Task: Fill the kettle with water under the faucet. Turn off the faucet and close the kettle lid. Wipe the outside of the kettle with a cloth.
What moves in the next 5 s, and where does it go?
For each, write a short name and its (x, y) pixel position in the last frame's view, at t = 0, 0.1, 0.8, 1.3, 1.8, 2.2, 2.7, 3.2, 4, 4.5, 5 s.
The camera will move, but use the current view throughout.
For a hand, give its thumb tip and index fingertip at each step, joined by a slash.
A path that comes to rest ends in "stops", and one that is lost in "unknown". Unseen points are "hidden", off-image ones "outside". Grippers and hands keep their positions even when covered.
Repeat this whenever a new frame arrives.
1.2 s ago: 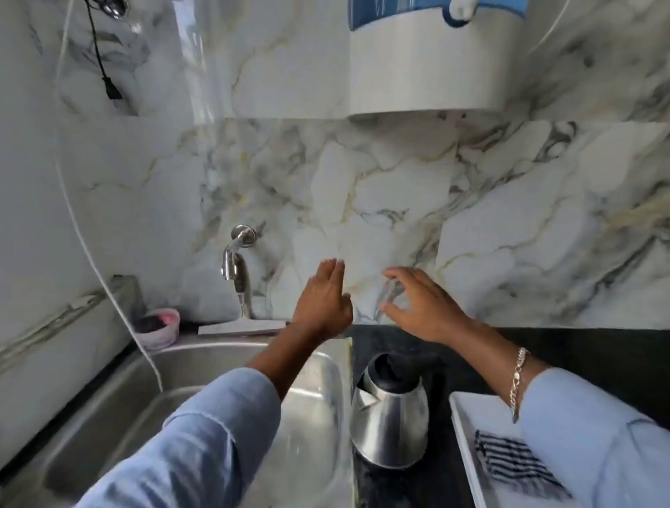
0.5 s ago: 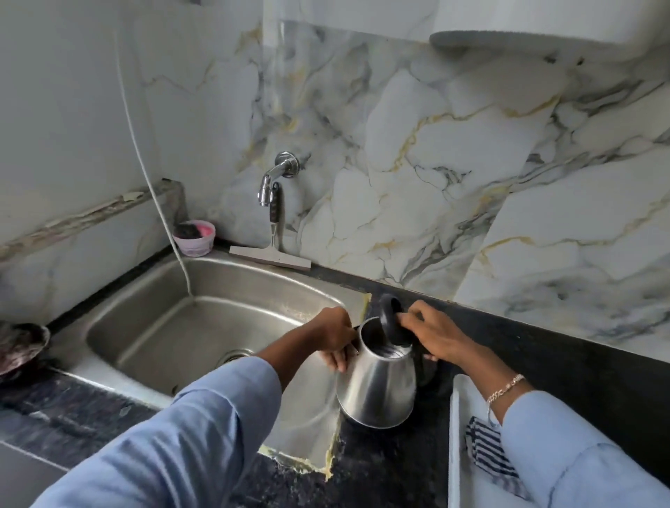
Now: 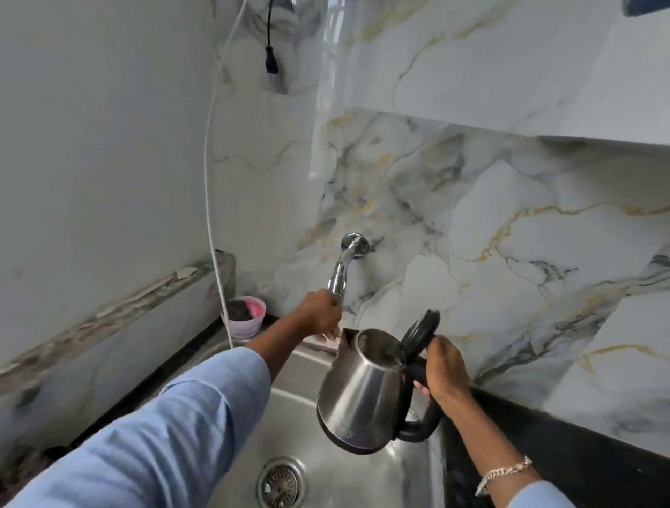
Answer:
steel electric kettle with black lid and handle: (366, 393) (347, 366) (324, 333) (326, 330) (365, 371) (469, 497) outside outside outside outside outside
left hand: (335, 313)/(337, 324) (318, 285)/(322, 291) (321, 286)/(330, 289) (329, 280)/(333, 281) (355, 292)/(339, 288) (456, 418)/(445, 426) (525, 505)/(495, 496) outside outside outside/(564, 500) (533, 500)/(537, 496)
right hand: (429, 341)/(421, 357) (406, 324)/(399, 339) (378, 306)/(371, 325) (383, 303)/(373, 322) (420, 334)/(424, 369) (520, 439)/(551, 464) outside outside outside outside outside

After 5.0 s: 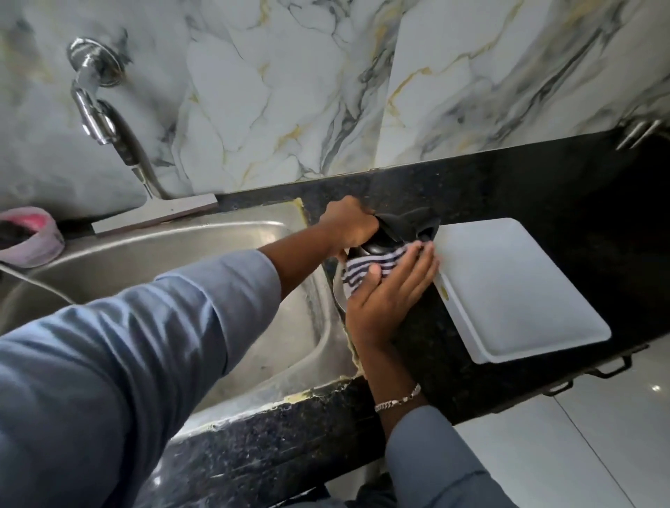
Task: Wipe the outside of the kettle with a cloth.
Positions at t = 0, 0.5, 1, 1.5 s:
dark and white striped cloth: (372, 267) (365, 259) (369, 281) (381, 306)
left hand: (369, 223)/(374, 220) (370, 221)/(368, 232) (365, 223)/(367, 232) (338, 245)/(332, 236)
right hand: (381, 265)/(416, 248) (371, 258)/(400, 236) (360, 281)/(402, 258) (365, 314)/(412, 268)

